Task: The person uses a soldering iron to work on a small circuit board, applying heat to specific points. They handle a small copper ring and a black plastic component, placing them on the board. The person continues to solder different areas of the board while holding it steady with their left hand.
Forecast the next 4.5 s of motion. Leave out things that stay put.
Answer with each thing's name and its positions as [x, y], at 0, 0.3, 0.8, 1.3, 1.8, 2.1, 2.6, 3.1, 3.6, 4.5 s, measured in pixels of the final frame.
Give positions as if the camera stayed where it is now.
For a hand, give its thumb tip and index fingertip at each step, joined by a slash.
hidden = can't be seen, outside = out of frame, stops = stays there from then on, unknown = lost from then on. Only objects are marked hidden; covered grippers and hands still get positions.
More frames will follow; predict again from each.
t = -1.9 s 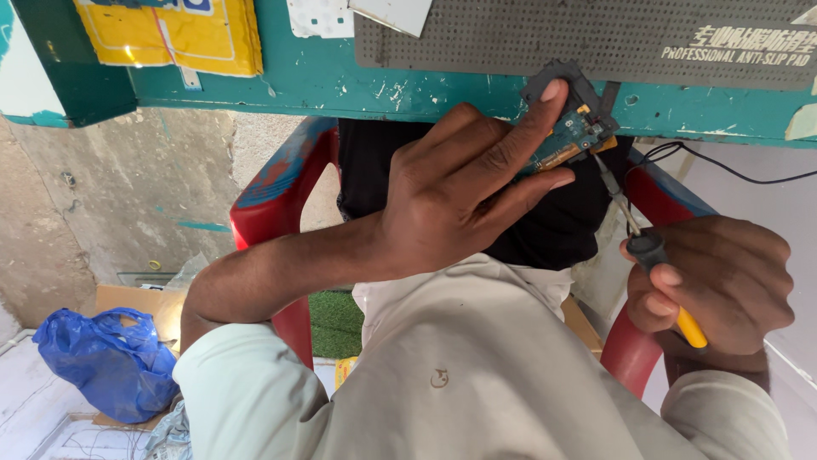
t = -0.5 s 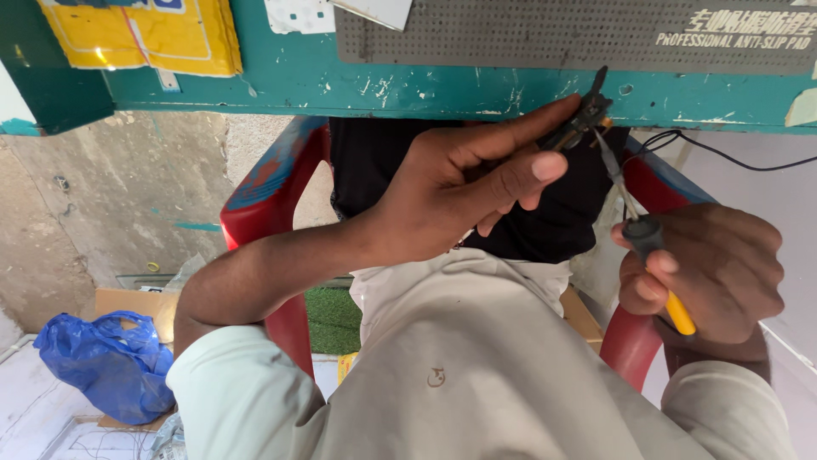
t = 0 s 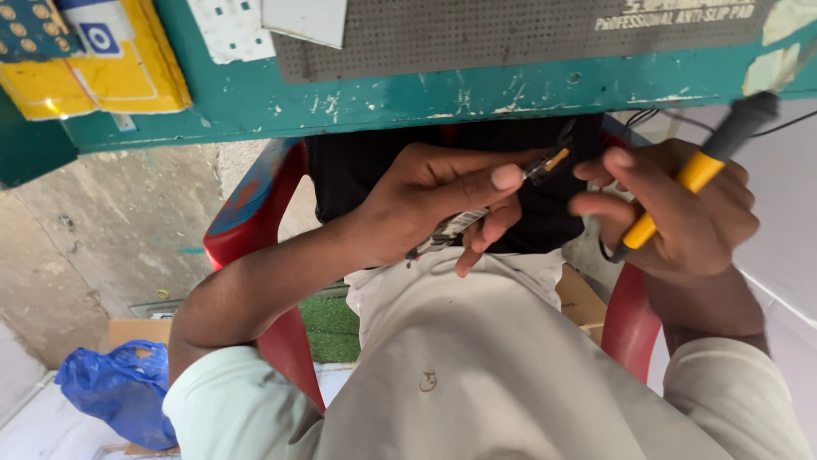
yellow-handled soldering iron: [728, 138] [711, 151] [717, 166] [756, 175] [755, 164] [752, 149] [766, 154] [760, 206] [739, 169] [707, 112]
phone circuit board with white label: [470, 215] [470, 213] [472, 222] [472, 229] [472, 230] [475, 232] [482, 233] [511, 194] [549, 116] [522, 72]
black plastic speaker housing: [557, 151] [574, 166] [576, 176] [589, 194] [584, 186] [588, 181] [600, 186] [649, 187] hidden hidden
left hand: [504, 170]/[551, 161] [493, 151]/[490, 226] [500, 161]/[490, 228] [515, 181]/[553, 208] [501, 179]/[552, 197] [501, 174]/[556, 191] [513, 188]/[564, 182] [496, 176]/[547, 150] [489, 156]/[493, 101] [454, 133]/[476, 63]
right hand: [574, 198]/[617, 158] [537, 221]/[601, 162] [571, 186]/[597, 165] [593, 196]/[623, 176] [620, 181]/[629, 171] [629, 174]/[640, 156] [635, 176]/[646, 159] [652, 180]/[672, 157] [662, 121]/[664, 84] [689, 116]/[682, 43]

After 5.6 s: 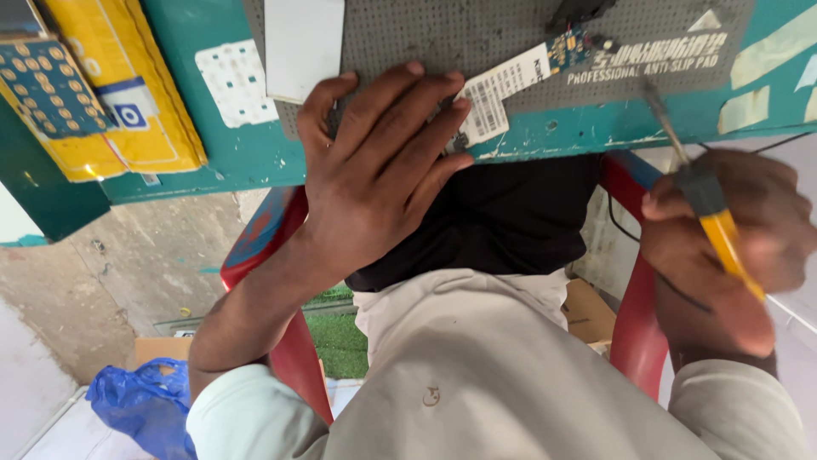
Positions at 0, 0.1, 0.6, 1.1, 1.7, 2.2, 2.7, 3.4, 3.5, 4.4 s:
yellow-handled soldering iron: [703, 198] [707, 202] [673, 169] [638, 166] [633, 155] [627, 152] [627, 149] [628, 152] [628, 153] [652, 159]
right hand: [721, 298]/[710, 200] [701, 278]/[715, 212] [656, 171]/[693, 165] [631, 164]/[658, 160] [620, 164]/[650, 153] [617, 159]/[646, 148] [615, 158]/[644, 145] [615, 160]/[646, 147] [616, 159]/[645, 148] [639, 167]/[673, 153]

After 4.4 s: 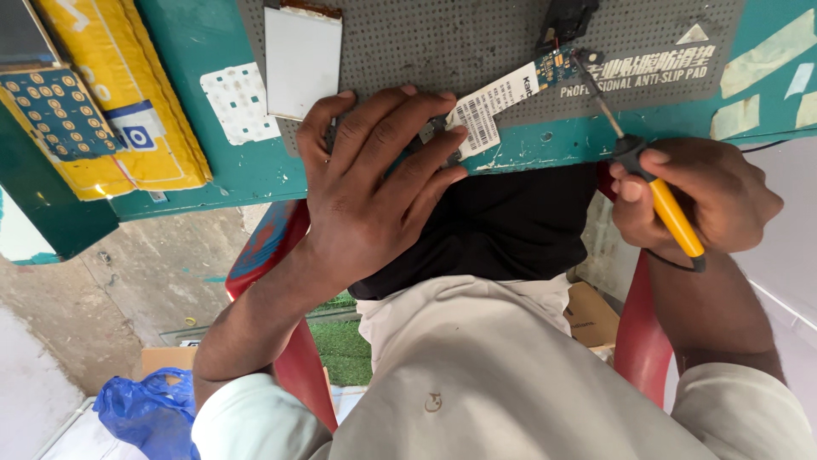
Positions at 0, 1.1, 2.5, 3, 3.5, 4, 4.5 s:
yellow-handled soldering iron: [637, 162] [680, 149] [600, 152] [597, 150] [593, 150] [593, 151] [612, 153]
black plastic speaker housing: [567, 17] [523, 60] [501, 38] [499, 39] [499, 43] [495, 29] [493, 20]
left hand: [455, 173]/[453, 134] [535, 54]/[538, 18] [487, 79]/[489, 36] [483, 75]/[482, 36] [484, 74]/[481, 38] [487, 63]/[473, 28] [478, 55]/[468, 24]
right hand: [625, 171]/[657, 157] [682, 173]/[697, 141] [590, 162]/[616, 145] [587, 159]/[613, 140] [583, 160]/[610, 139] [581, 161]/[609, 140] [602, 159]/[628, 144]

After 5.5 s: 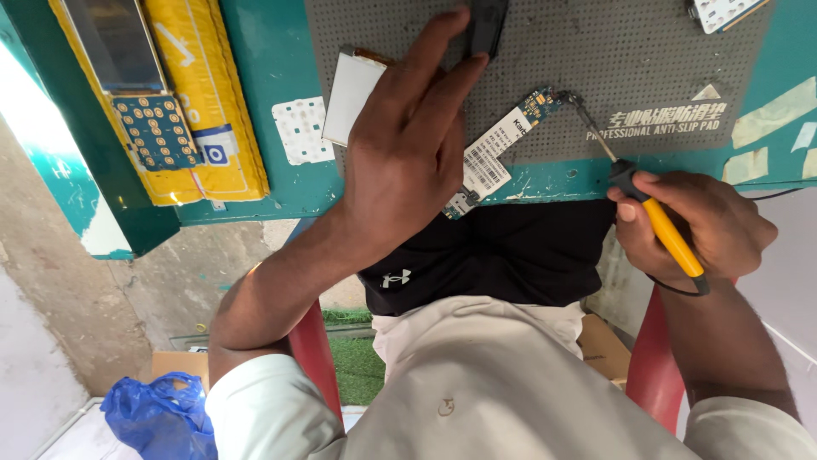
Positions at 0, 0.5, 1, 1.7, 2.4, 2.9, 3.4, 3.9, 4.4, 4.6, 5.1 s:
yellow-handled soldering iron: [631, 184] [644, 181] [654, 167] [669, 132] [664, 139] [678, 130] [684, 113] [700, 143] [674, 152] [660, 150] [649, 180]
phone circuit board with white label: [486, 158] [487, 152] [489, 151] [505, 189] [511, 181] [510, 184] [506, 181] [498, 147] [491, 139] [499, 127] [493, 110]
black plastic speaker housing: [485, 22] [464, 28] stops
small black wired vibration motor: [571, 97] [571, 97] [566, 104] [592, 176] [599, 180] [606, 168] [595, 140] [567, 58] [570, 39] [568, 36] [561, 33]
left hand: [447, 98]/[474, 59] [531, 157]/[496, 97] [516, 155]/[502, 117] [526, 196]/[521, 168] [522, 192]/[526, 161] [518, 198]/[521, 165] [519, 191]/[515, 161] [519, 144]/[495, 116] [519, 154]/[494, 108] [516, 152]/[502, 106] [510, 137]/[500, 99]
right hand: [620, 186]/[647, 177] [634, 189]/[661, 173] [636, 189]/[663, 162] [571, 195]/[614, 156] [605, 181]/[617, 172] [619, 164]/[628, 168] [605, 144]/[623, 143] [654, 191]/[679, 132] [688, 236]/[685, 141] [642, 169]/[680, 131] [640, 189]/[672, 171]

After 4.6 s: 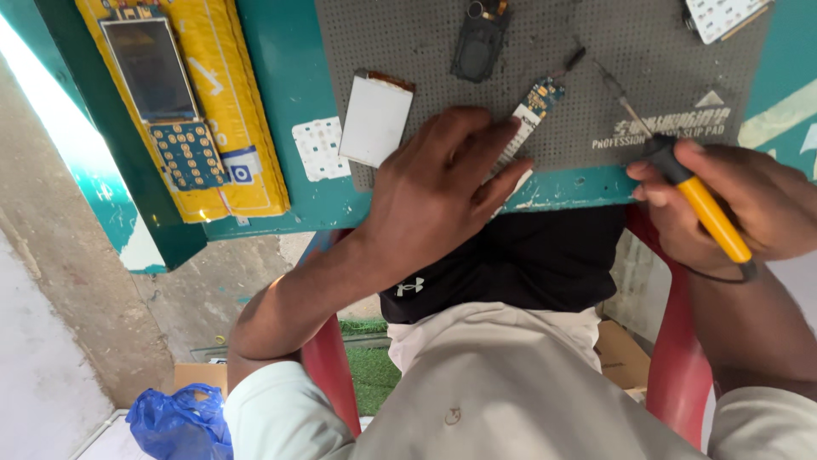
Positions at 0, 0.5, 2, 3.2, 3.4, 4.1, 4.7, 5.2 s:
yellow-handled soldering iron: [668, 162] [658, 190] [622, 173] [624, 172] [624, 173] [625, 170] [626, 172] [629, 176]
right hand: [650, 181]/[686, 144] [649, 199]/[681, 181] [621, 181]/[640, 158] [621, 182]/[642, 157] [623, 181]/[642, 156] [621, 180]/[642, 158] [624, 182]/[646, 160] [628, 184]/[651, 163]

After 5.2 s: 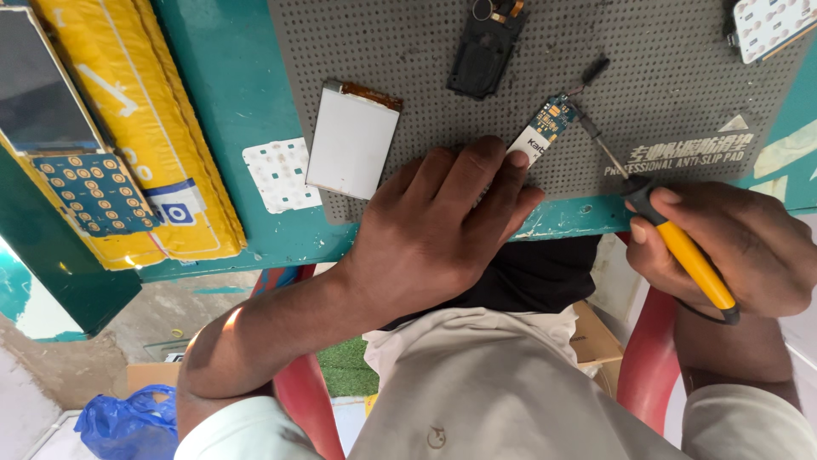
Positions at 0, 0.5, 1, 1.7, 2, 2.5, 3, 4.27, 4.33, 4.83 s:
yellow-handled soldering iron: [646, 206] [645, 202] [642, 202] [642, 201] [642, 201] [647, 202] [662, 200] [722, 184] [740, 174] [759, 163]
phone circuit board with white label: [511, 170] [512, 170] [511, 171] [511, 171] [512, 171] [510, 171] [508, 174] [563, 211] [573, 205] [620, 215]
left hand: [521, 200]/[512, 153] [522, 201]/[509, 157] [522, 204]/[512, 153] [522, 204]/[506, 157] [523, 203]/[506, 157] [523, 205]/[509, 154] [523, 207]/[507, 165] [576, 279]/[581, 255] [592, 275]/[595, 250] [581, 185]/[617, 165]
right hand: [643, 214]/[673, 195] [637, 213]/[667, 192] [633, 214]/[664, 192] [636, 212]/[666, 192] [637, 212]/[667, 193] [643, 211]/[671, 190] [651, 204]/[684, 188] [714, 200]/[737, 175] [728, 195]/[752, 169] [750, 187]/[778, 162]

